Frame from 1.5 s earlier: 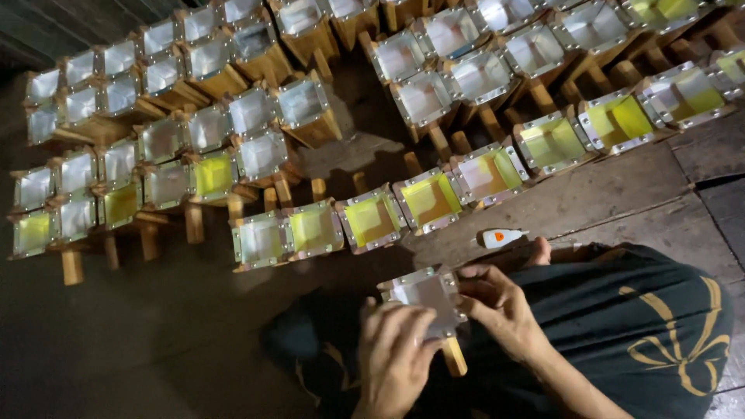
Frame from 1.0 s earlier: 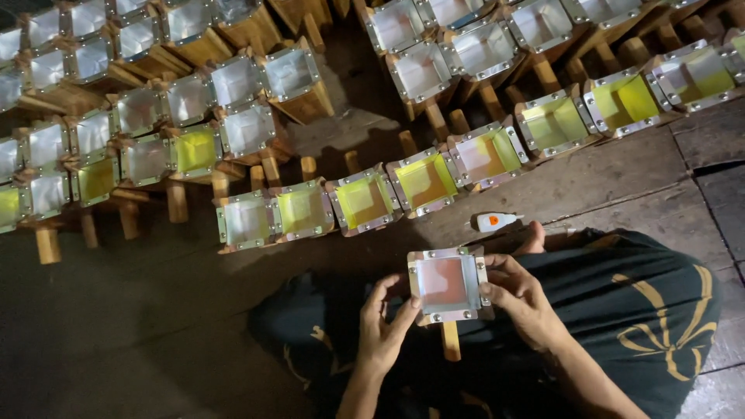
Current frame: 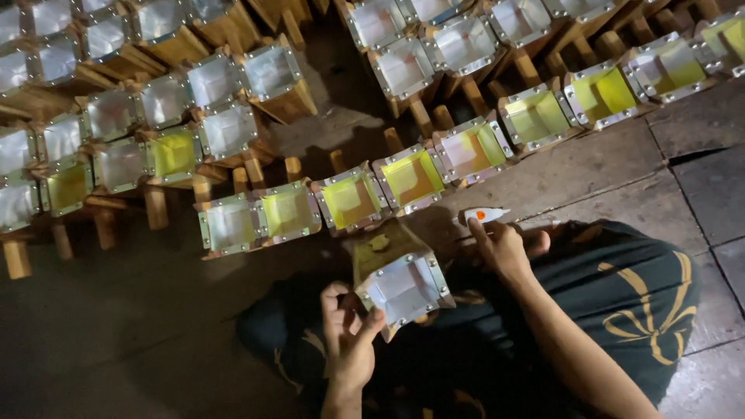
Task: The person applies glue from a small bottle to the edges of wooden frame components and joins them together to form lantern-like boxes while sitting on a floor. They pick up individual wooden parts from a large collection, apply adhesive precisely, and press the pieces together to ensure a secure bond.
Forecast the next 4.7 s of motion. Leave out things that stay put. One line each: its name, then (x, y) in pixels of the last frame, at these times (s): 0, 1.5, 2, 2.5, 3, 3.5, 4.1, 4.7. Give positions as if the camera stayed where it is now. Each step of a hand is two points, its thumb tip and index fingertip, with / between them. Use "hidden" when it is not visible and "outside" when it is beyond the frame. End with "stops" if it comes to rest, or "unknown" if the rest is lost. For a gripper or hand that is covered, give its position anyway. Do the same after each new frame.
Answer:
wooden lantern box with metal rim and handle: (398, 275) (363, 218) (369, 208) (457, 258) (479, 255) (461, 263) (422, 263) (429, 266)
small white glue bottle: (482, 216) (502, 225) (434, 276) (532, 274) (574, 242) (590, 224) (483, 333) (472, 339)
left hand: (379, 311)/(355, 292) (368, 283)/(327, 265) (364, 266)/(328, 251) (453, 316)/(429, 291) (465, 281)/(437, 264) (454, 296)/(424, 286) (423, 312)/(394, 303) (432, 315)/(401, 304)
right hand: (473, 220)/(482, 245) (497, 243)/(501, 221) (433, 290)/(437, 260) (529, 284)/(538, 261) (566, 249)/(567, 235) (583, 233)/(580, 221) (479, 340)/(484, 318) (467, 346)/(470, 324)

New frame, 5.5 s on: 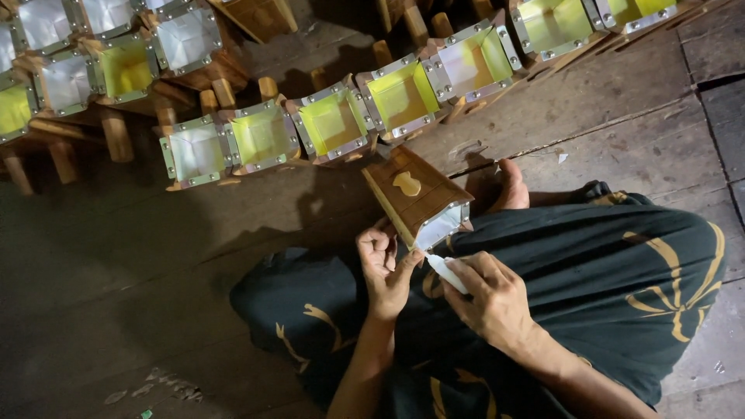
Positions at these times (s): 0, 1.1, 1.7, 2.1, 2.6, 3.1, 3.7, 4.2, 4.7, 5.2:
wooden lantern box with metal rim and handle: (419, 199) (420, 200) (418, 198) (422, 199) (428, 199) (429, 199) (429, 200) (425, 197) (436, 197) (445, 191)
small white glue bottle: (448, 274) (448, 273) (504, 249) (492, 249) (492, 251) (492, 252) (489, 252) (509, 249) (512, 253) (501, 237)
left hand: (419, 254)/(386, 240) (422, 253)/(388, 240) (424, 249)/(387, 237) (426, 253)/(390, 240) (434, 255)/(396, 239) (436, 254)/(398, 239) (431, 254)/(393, 241) (433, 251)/(396, 236) (447, 232)/(408, 213) (459, 220)/(429, 195)
right hand: (443, 279)/(448, 262) (440, 277)/(446, 262) (498, 255)/(502, 240) (487, 254)/(491, 240) (485, 254)/(491, 242) (484, 253)/(492, 242) (484, 254)/(490, 244) (503, 251)/(508, 240) (505, 256)/(513, 247) (493, 241)/(502, 233)

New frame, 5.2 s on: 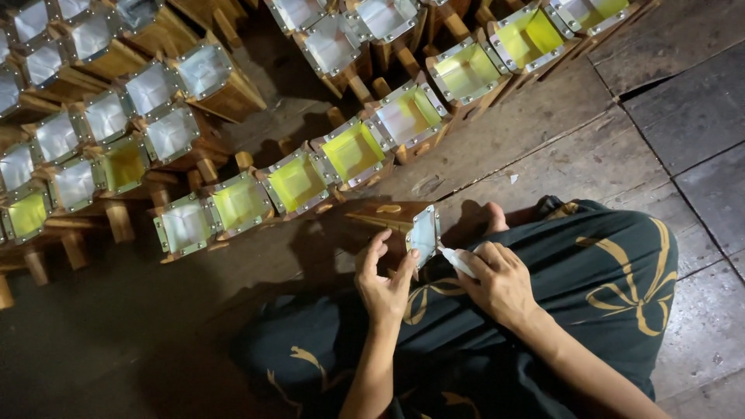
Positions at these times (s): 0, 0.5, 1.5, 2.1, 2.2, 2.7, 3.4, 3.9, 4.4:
wooden lantern box with metal rim and handle: (402, 227) (400, 229) (398, 233) (407, 244) (407, 244) (406, 245) (407, 244) (409, 245) (414, 241)
small white glue bottle: (460, 261) (457, 261) (478, 249) (474, 248) (473, 248) (467, 248) (466, 248) (465, 249) (492, 235)
left hand: (419, 251)/(389, 232) (422, 252)/(391, 233) (413, 242)/(392, 221) (425, 250)/(410, 226) (427, 251)/(413, 227) (426, 253)/(412, 228) (428, 253)/(413, 229) (431, 253)/(416, 228) (417, 238)/(401, 214)
right hand: (453, 265)/(461, 257) (451, 266)/(456, 256) (477, 258)/(476, 243) (476, 253)/(473, 241) (474, 253)/(472, 242) (467, 250)/(468, 241) (465, 250)/(467, 240) (464, 251)/(467, 241) (486, 242)/(489, 228)

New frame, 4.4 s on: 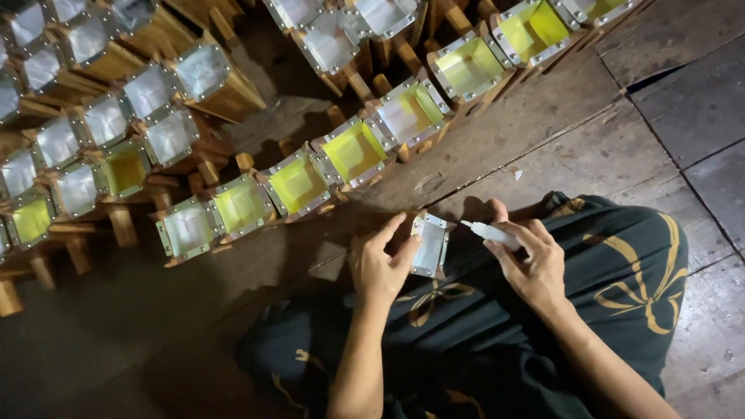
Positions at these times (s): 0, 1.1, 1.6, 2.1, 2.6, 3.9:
wooden lantern box with metal rim and handle: (417, 242) (419, 275) stops
small white glue bottle: (496, 235) (466, 234) (459, 232) (455, 235) (460, 230) (428, 231)
left hand: (420, 240)/(403, 216) (409, 233)/(414, 228) (416, 227)/(421, 226) (417, 227)/(420, 224) (418, 227)/(421, 225) (411, 225)/(417, 224)
right hand: (490, 241)/(493, 227) (472, 235)/(461, 229) (476, 234)/(461, 229) (465, 236)/(455, 234) (480, 229)/(466, 225) (422, 244)/(409, 240)

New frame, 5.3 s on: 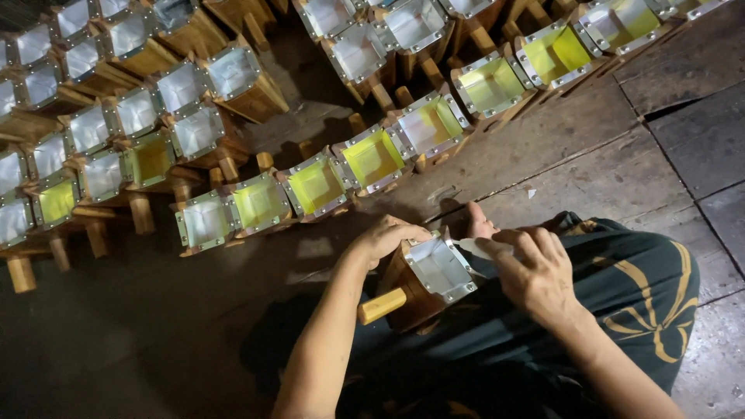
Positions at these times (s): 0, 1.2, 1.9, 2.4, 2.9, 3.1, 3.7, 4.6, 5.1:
wooden lantern box with metal rim and handle: (426, 282) (425, 281) (412, 259) (404, 269) (407, 266) (403, 264) (400, 266) (389, 262) (389, 260)
small white glue bottle: (481, 248) (463, 241) (483, 248) (461, 262) (453, 258) (478, 226) (521, 198) (510, 209) (510, 209)
left hand: (428, 234)/(427, 235) (431, 233)/(427, 239) (407, 238)/(393, 220) (392, 247)/(376, 232) (394, 245)/(381, 230) (380, 247)/(373, 230) (373, 260)/(366, 240) (359, 259)/(357, 243) (360, 259)/(356, 241)
right hand: (498, 252)/(485, 246) (467, 246)/(464, 241) (494, 253)/(490, 242) (484, 265)/(469, 259) (476, 261)/(461, 254) (480, 229)/(489, 228) (514, 202)/(537, 186) unknown

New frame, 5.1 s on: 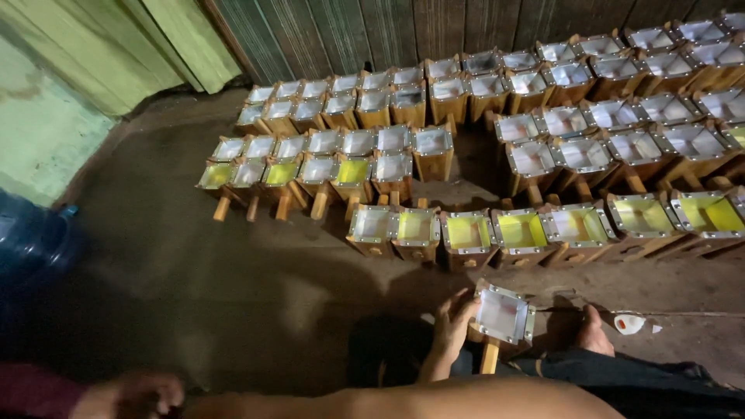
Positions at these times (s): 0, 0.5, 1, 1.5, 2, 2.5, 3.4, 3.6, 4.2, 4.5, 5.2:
wooden lantern box with metal rim and handle: (499, 315) (500, 316) (504, 323) (504, 325) (497, 303) (495, 301) (495, 301) (494, 300) (507, 329) (499, 323) (509, 330)
small white glue bottle: (629, 324) (629, 324) (629, 324) (628, 323) (608, 352) (559, 347) (550, 342) (548, 348) (634, 336) (638, 327) (638, 327)
left hand: (477, 301)/(473, 289) (480, 300)/(475, 291) (483, 310)/(468, 293) (483, 321)/(463, 303) (499, 340)/(470, 329) (515, 336)/(486, 328) (523, 341)/(496, 331) (521, 340)/(495, 333) (484, 335)/(465, 324) (482, 331)/(466, 321) (484, 337)/(472, 317)

